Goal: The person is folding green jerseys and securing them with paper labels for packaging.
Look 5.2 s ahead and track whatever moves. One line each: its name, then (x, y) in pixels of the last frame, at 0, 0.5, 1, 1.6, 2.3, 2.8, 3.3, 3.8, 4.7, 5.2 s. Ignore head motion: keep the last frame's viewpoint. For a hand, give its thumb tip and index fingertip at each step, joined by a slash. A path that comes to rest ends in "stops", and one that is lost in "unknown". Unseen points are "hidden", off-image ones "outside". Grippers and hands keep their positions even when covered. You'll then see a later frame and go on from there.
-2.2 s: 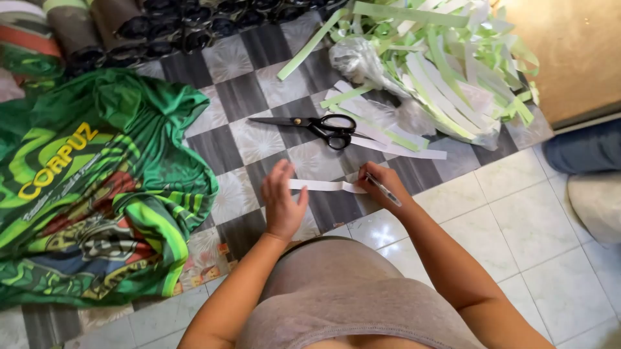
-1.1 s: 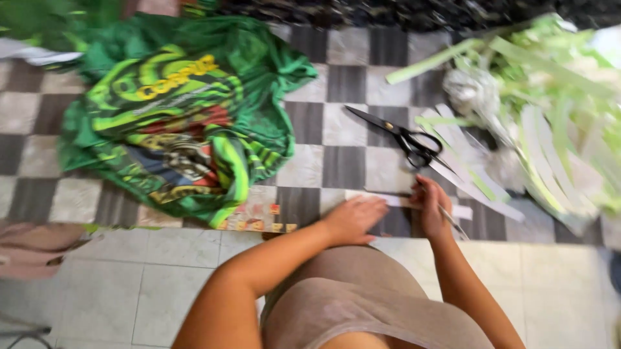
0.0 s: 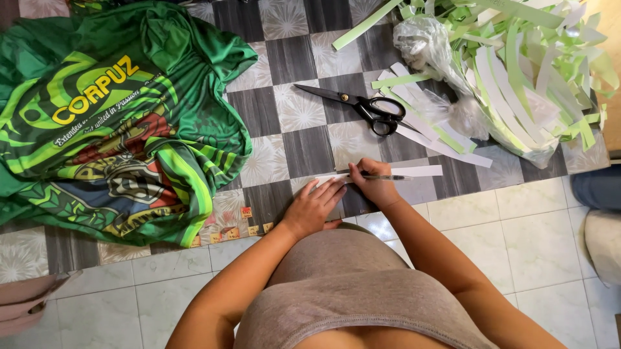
ballpoint pen: (380, 176) (383, 176) (383, 177) (390, 176) (392, 175) (392, 179) (391, 181) (399, 178) (400, 176) (409, 176)
left hand: (342, 221)/(346, 188) (341, 222)/(346, 188) (343, 221)/(345, 190) (336, 207)/(344, 189) (344, 226)/(349, 197) (343, 223)/(351, 193) stops
right hand: (351, 164)/(359, 176) (353, 165)/(360, 178) (357, 165)/(363, 174) (358, 167)/(368, 181) (363, 167)/(368, 175) (362, 166)/(367, 177) (363, 167)/(371, 178) (365, 167)/(372, 176) (370, 165)/(376, 176) (376, 162)/(380, 174)

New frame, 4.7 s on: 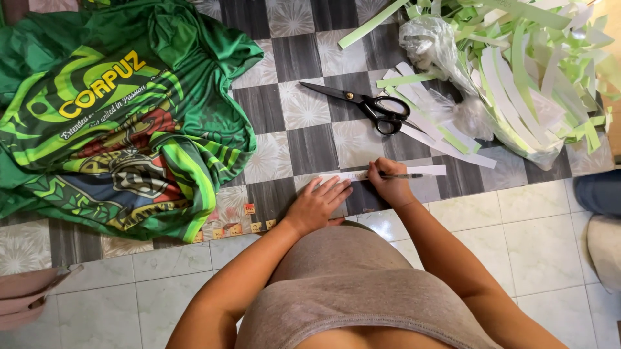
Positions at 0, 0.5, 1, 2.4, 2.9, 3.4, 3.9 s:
white paper strip: (375, 174) (375, 173) (376, 173) (388, 171) stops
ballpoint pen: (401, 175) (410, 176) (409, 175) (408, 132) stops
green CORPUZ hooded jersey: (118, 126) (118, 126) (118, 126) (117, 139) (93, 191) (138, 90) outside
left hand: (346, 219)/(352, 188) (347, 219)/(353, 187) (347, 218)/(353, 187) (175, 200)/(186, 198) (34, 152)/(60, 124) unknown
right hand: (371, 164)/(377, 176) (377, 161)/(382, 174) (380, 159)/(386, 175) (225, 131)/(229, 124) (204, 235)/(205, 197) unknown

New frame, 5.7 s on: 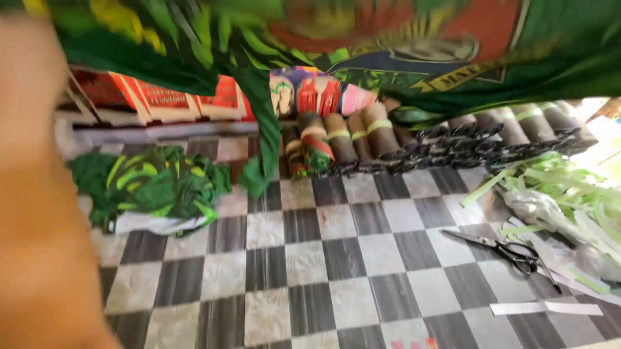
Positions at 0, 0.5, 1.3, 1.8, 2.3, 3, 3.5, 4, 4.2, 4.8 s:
green CORPUZ hooded jersey: (330, 48) (304, 214) (312, 248) (318, 284) (338, 253) (310, 249) (303, 274) (300, 276) (303, 280) (302, 281)
left hand: (53, 75)/(29, 20) (227, 279)/(220, 269) outside outside (201, 250)/(179, 233) (189, 289)/(177, 287) outside/(161, 348) outside outside outside
right hand: (593, 199)/(583, 182) (492, 267)/(481, 255) (499, 314)/(490, 306) (516, 343)/(506, 338) (484, 222)/(479, 225) (464, 272)/(469, 276) (479, 281)/(484, 286) (488, 279)/(488, 276) (476, 296)/(486, 295) (333, 235)/(330, 228)

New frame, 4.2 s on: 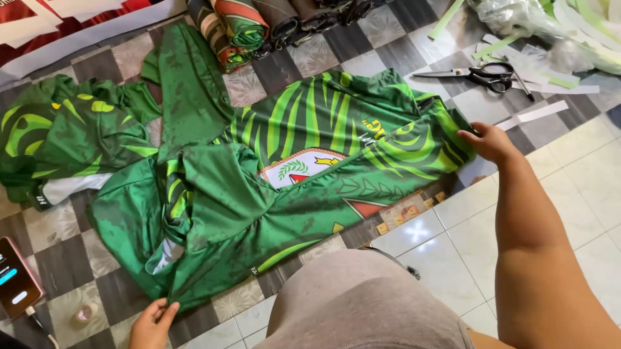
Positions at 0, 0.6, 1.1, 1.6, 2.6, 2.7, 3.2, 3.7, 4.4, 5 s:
green CORPUZ hooded jersey: (286, 179) (287, 180) (262, 179) (274, 179) (280, 186) (281, 189) (291, 193) (274, 189) (285, 185) (292, 188)
left hand: (177, 302)/(166, 306) (190, 296)/(178, 292) (191, 300)/(186, 297) (190, 298)/(185, 298) (175, 298)/(166, 293) (180, 300)/(168, 294) (188, 298)/(177, 285) (186, 313)/(192, 301) (195, 318)/(198, 295) (283, 232)/(266, 209)
right hand: (460, 134)/(469, 129) (302, 123)/(297, 117) (253, 107)/(238, 96) (268, 123)/(268, 106) (424, 161)/(450, 141) (419, 154)/(440, 136) (252, 152)/(257, 144) (457, 145)/(457, 139) (447, 136)/(449, 130) (391, 84)/(386, 76)

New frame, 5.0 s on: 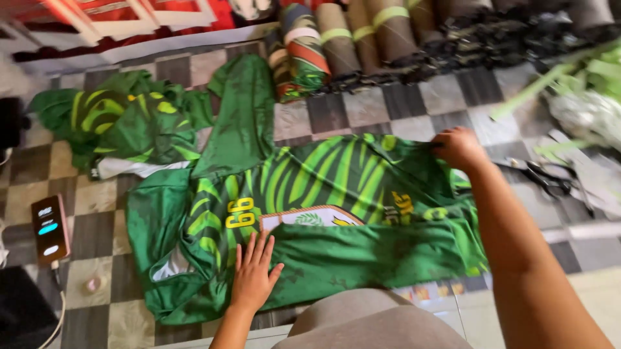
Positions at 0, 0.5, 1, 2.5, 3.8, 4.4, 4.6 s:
green CORPUZ hooded jersey: (306, 223) (314, 212) (312, 202) (272, 240) (294, 249) (328, 244) (318, 252)
left hand: (283, 264)/(274, 237) (220, 147)/(208, 139) (171, 161)/(165, 155) (219, 292)/(216, 285) (222, 240)/(218, 235) (162, 226)/(180, 207) (191, 241)/(207, 237)
right hand: (433, 149)/(431, 139) (437, 117)/(441, 115) (493, 124)/(490, 119) (230, 127)/(237, 114) (458, 217)/(465, 216) (460, 221)/(496, 211) (461, 219)/(496, 209)

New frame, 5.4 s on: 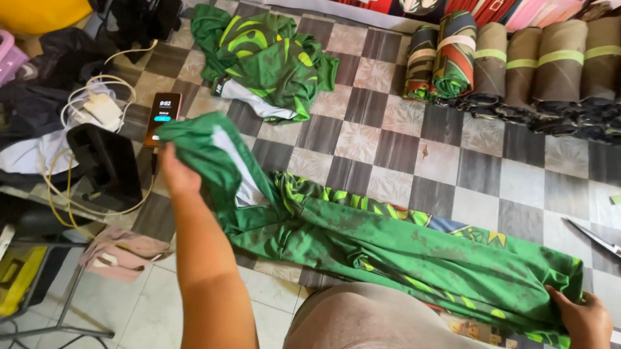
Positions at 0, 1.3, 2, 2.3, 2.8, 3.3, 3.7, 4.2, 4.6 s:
green CORPUZ hooded jersey: (383, 247) (424, 269) (410, 264) (343, 246) (338, 237) (348, 236) (348, 234) (352, 235) (513, 173)
left hand: (172, 143)/(177, 135) (299, 236)/(304, 217) (295, 247)/(302, 253) (267, 214)/(281, 229) (274, 238)/(269, 237) (316, 213)/(311, 187) (294, 228)/(272, 205) (298, 220)/(290, 208) (419, 180)/(456, 157)
right hand: (545, 287)/(566, 299) (549, 293)/(561, 300) (498, 259)/(522, 237) (321, 243)/(327, 212) (374, 239)/(381, 213) (411, 216)/(423, 217) (349, 200)/(357, 178) (350, 196)/(359, 177) (543, 186)/(579, 158)

